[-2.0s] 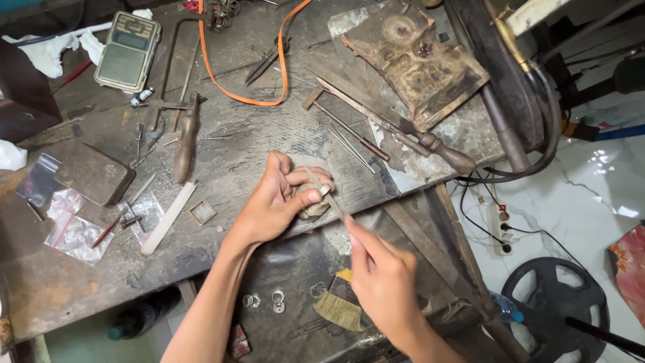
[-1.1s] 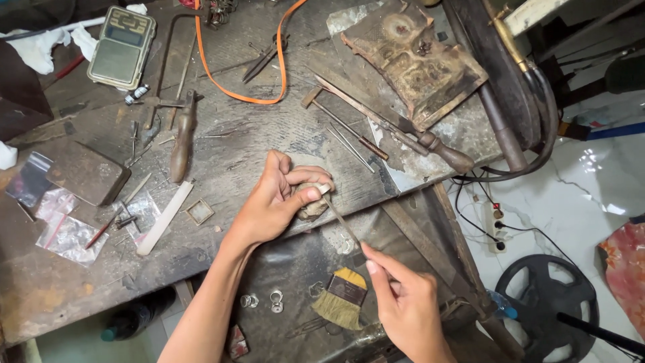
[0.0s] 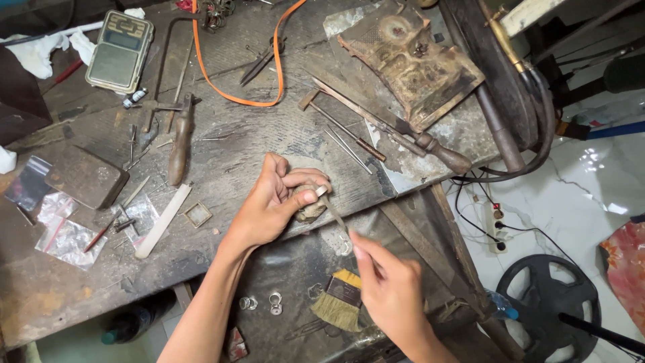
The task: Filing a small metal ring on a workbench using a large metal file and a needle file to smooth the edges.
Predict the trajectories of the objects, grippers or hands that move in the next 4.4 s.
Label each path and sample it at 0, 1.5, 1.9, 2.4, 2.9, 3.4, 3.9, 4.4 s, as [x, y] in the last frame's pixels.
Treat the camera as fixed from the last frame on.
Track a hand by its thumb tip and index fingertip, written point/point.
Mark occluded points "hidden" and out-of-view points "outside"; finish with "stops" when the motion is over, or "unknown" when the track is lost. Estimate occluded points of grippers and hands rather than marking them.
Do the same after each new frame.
thin metal needle file: [337, 216] [331, 210] [338, 226] [338, 224] [338, 217] [312, 183] [332, 208] [328, 205]
right hand: [358, 254]/[351, 234] [347, 250]/[340, 228] [359, 272]/[352, 249] [363, 269]/[357, 248] [360, 260]/[355, 237] [344, 228]/[334, 206] [352, 249]/[346, 227] [353, 244]/[346, 223]

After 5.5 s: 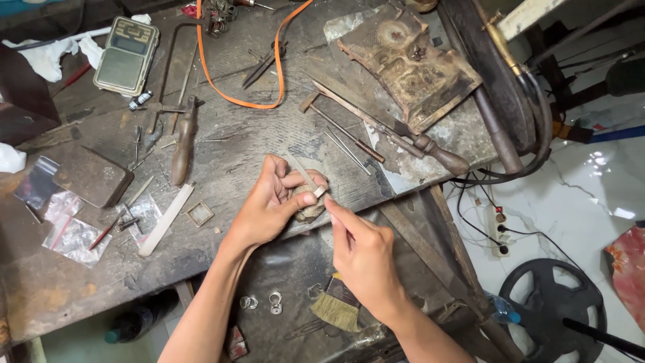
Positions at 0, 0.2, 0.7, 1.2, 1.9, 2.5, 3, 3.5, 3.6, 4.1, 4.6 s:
thin metal needle file: [309, 180] [336, 220] [335, 218] [336, 219] [326, 201] [309, 180] [311, 184] [309, 182] [316, 198] [317, 196] [315, 192]
right hand: [335, 219]/[329, 198] [359, 262]/[351, 238] [360, 256]/[352, 236] [360, 261]/[354, 239] [348, 239]/[342, 219] [338, 218]/[330, 198] [339, 222]/[330, 202] [338, 220]/[330, 200] [340, 237]/[334, 212] [339, 237]/[333, 213] [337, 233]/[331, 211]

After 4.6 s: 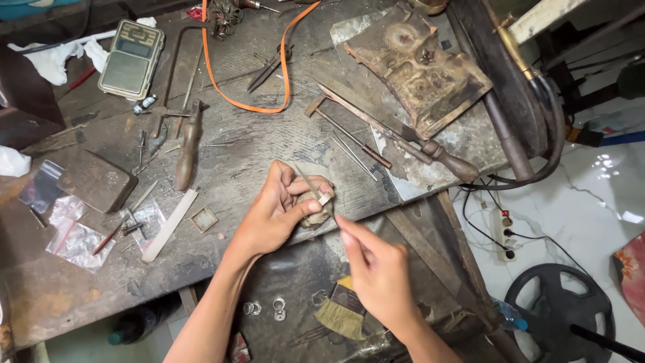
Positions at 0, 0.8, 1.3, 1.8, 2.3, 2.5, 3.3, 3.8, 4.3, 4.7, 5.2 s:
thin metal needle file: [321, 199] [332, 210] [337, 218] [316, 190] [320, 191] [342, 228] [318, 189] [318, 186] [317, 187] [331, 207] [335, 212]
right hand: [343, 240]/[337, 218] [351, 250]/[344, 228] [359, 259]/[352, 236] [343, 232]/[334, 208] [348, 235]/[341, 212] [369, 275]/[361, 251] [342, 229]/[336, 207] [343, 230]/[337, 206] [340, 228]/[335, 206] [351, 243]/[343, 223] [351, 251]/[346, 230]

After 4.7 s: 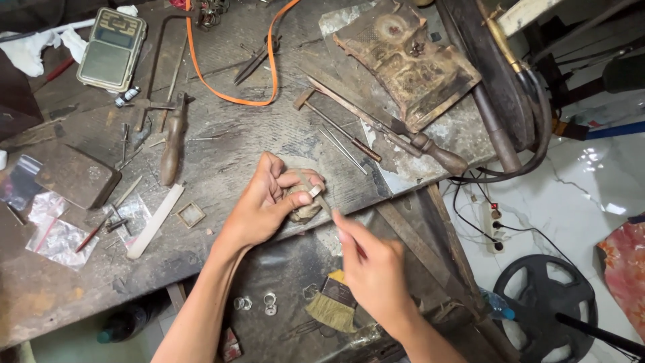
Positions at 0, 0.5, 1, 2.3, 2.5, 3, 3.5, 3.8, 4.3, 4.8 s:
thin metal needle file: [319, 200] [323, 205] [323, 205] [313, 198] [327, 216] [331, 220] [330, 215] [318, 200] stops
right hand: [340, 236]/[332, 216] [340, 244]/[335, 223] [342, 246]/[336, 223] [336, 239]/[329, 214] [349, 255]/[340, 231] [353, 260]/[344, 238] [354, 254]/[347, 233] [342, 240]/[335, 217] stops

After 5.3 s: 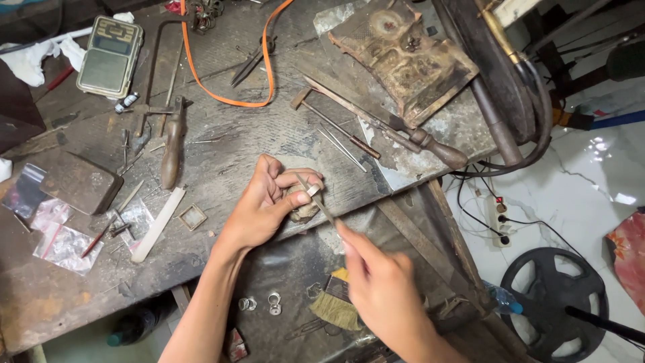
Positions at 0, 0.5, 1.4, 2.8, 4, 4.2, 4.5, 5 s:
thin metal needle file: [321, 207] [327, 213] [314, 194] [308, 183] [336, 221] [310, 189] [336, 225] [336, 222]
right hand: [347, 252]/[335, 226] [353, 256]/[342, 230] [335, 235]/[328, 212] [333, 224]/[327, 202] [365, 257]/[356, 240] [339, 226]/[330, 207] [367, 264]/[358, 245] [364, 265]/[354, 243]

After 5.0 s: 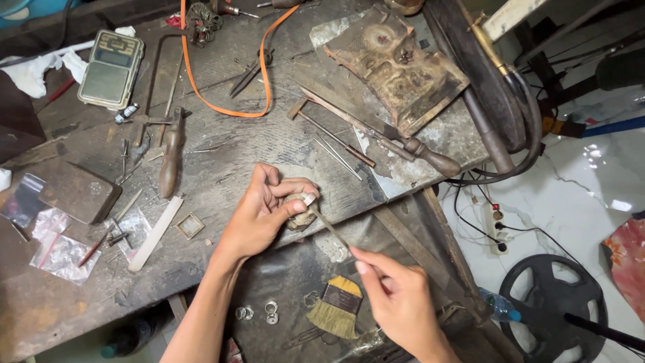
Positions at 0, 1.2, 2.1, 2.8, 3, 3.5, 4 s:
thin metal needle file: [332, 229] [322, 217] [332, 231] [318, 210] [305, 199] [304, 196] [300, 190]
right hand: [360, 271]/[350, 250] [349, 257]/[339, 237] [359, 272]/[349, 252] [342, 245]/[333, 228] [330, 238]/[323, 217] [331, 231]/[324, 213] [325, 229]/[319, 210]

